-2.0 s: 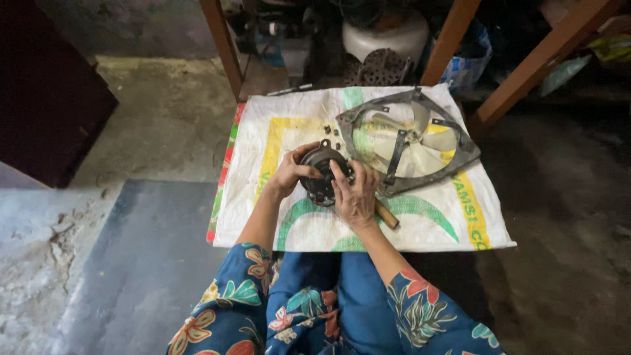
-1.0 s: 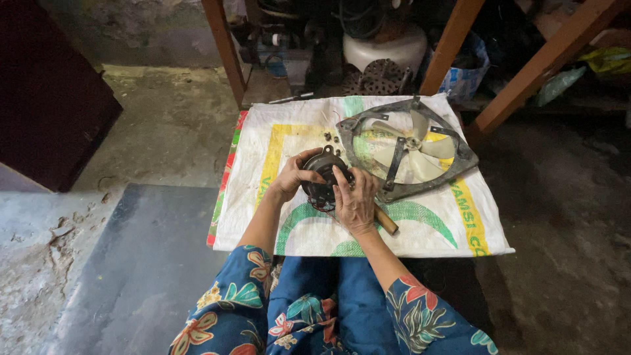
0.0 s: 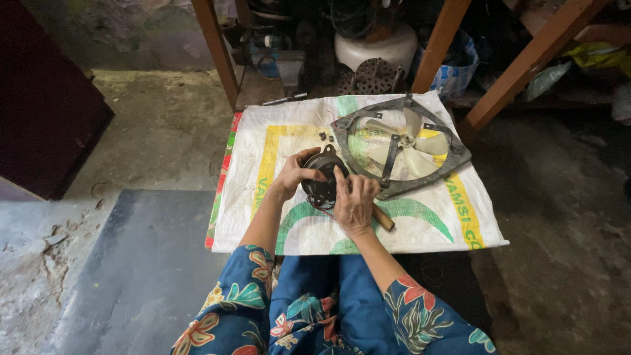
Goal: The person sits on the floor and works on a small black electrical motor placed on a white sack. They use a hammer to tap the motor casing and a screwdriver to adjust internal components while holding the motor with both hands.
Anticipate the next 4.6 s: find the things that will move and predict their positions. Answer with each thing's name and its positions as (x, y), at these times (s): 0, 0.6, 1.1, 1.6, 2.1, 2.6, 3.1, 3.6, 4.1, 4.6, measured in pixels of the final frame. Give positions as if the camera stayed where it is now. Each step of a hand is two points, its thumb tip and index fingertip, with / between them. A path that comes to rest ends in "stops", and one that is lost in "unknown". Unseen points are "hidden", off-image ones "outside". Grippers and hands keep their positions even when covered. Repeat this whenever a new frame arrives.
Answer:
left hand: (320, 180)/(321, 151) (312, 160)/(318, 152) (323, 148)/(317, 153) stops
right hand: (339, 185)/(337, 165) (324, 192)/(352, 162) (313, 201)/(352, 164) stops

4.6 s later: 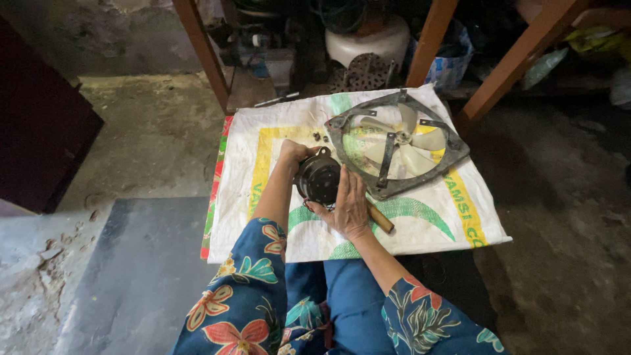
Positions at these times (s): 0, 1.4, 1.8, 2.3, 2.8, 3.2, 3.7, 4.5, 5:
black electric motor: (318, 178) (319, 179) (320, 180) (325, 185) (331, 191) (330, 197) stops
wooden-handled hammer: (376, 214) (376, 214) (376, 214) (376, 214) (368, 201) (376, 171) (389, 171) (392, 169) (366, 192)
left hand: (317, 150)/(310, 153) (321, 142)/(321, 146) (323, 183)/(314, 157) (328, 189)/(322, 159) (328, 207)/(332, 156) (325, 215)/(336, 162) (327, 221)/(342, 167) stops
right hand: (307, 205)/(345, 165) (307, 205)/(343, 166) (308, 204)/(345, 166) (311, 213)/(348, 176) (368, 214)/(366, 195) (376, 182)/(374, 171) (387, 175)/(382, 172) (387, 171)/(384, 170) (369, 199)/(364, 185)

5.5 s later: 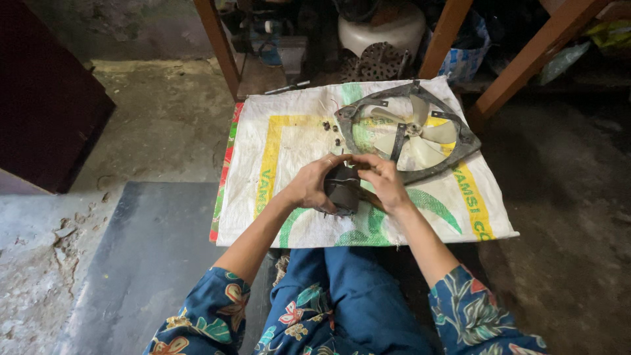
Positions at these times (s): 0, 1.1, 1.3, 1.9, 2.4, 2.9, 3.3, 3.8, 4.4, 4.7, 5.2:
wooden-handled hammer: (369, 196) (369, 196) (369, 196) (369, 196) (369, 196) (369, 193) (395, 156) (402, 147) (396, 154) stops
left hand: (335, 212)/(350, 157) (333, 215)/(348, 155) (337, 215)/(343, 155) (332, 217)/(350, 169) stops
right hand: (360, 172)/(351, 159) (354, 162)/(353, 163) (355, 163)/(353, 164) (358, 165)/(352, 166) (368, 180)/(366, 170) (380, 202)/(378, 191) (398, 163)/(399, 156) (410, 151)/(398, 144) (407, 152)/(398, 156) stops

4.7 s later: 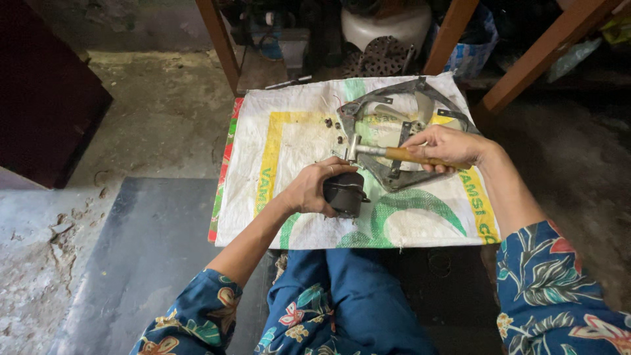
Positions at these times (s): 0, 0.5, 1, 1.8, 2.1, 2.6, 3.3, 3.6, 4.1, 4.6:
black electric motor: (343, 192) (342, 192) (340, 191) (327, 174) (319, 174) (316, 172) (305, 176) (299, 174) (272, 157) (292, 165)
wooden-handled hammer: (399, 154) (400, 157) (405, 150) (383, 175) (369, 179) (362, 183) (371, 169) (370, 171) (370, 171) (377, 180)
left hand: (333, 216)/(356, 170) (332, 216)/(355, 168) (337, 215)/(342, 144) (330, 183)/(322, 154) (321, 177)/(321, 155) (314, 175)/(309, 149) (290, 183)/(293, 157) (278, 174)/(282, 155) (250, 162)/(257, 151) (272, 167)/(277, 161)
right hand: (409, 152)/(400, 154) (409, 154)/(399, 156) (412, 148)/(401, 145) (383, 180)/(390, 167) (371, 187)/(379, 177) (364, 191)/(370, 180) (376, 183)/(385, 172) (376, 187)/(378, 174) (381, 190)/(379, 176) (315, 180)/(324, 161)

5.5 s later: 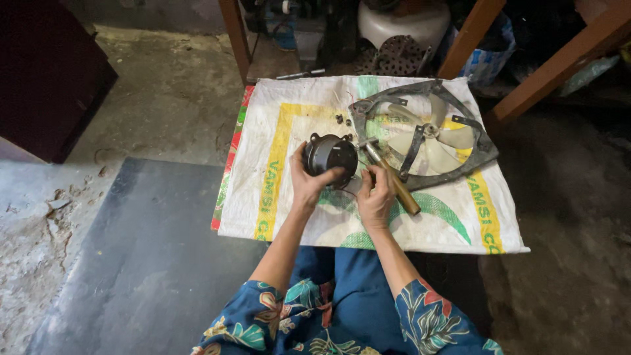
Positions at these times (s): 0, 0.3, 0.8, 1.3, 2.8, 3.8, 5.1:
black electric motor: (330, 160) (341, 150) (347, 141) (336, 158) (331, 157) stops
long thin metal bolt: (362, 177) (362, 171) (376, 161) (373, 163) (357, 144) stops
left hand: (341, 171)/(307, 143) (350, 178)/(319, 144) (367, 147)/(321, 121) (345, 170)/(316, 130) (345, 183)/(316, 141) stops
right hand: (366, 172)/(369, 169) (369, 171)/(369, 166) (376, 168)/(376, 160) (371, 167)/(373, 164) (358, 141)/(362, 146) (359, 148)/(358, 142) (356, 140)/(362, 148)

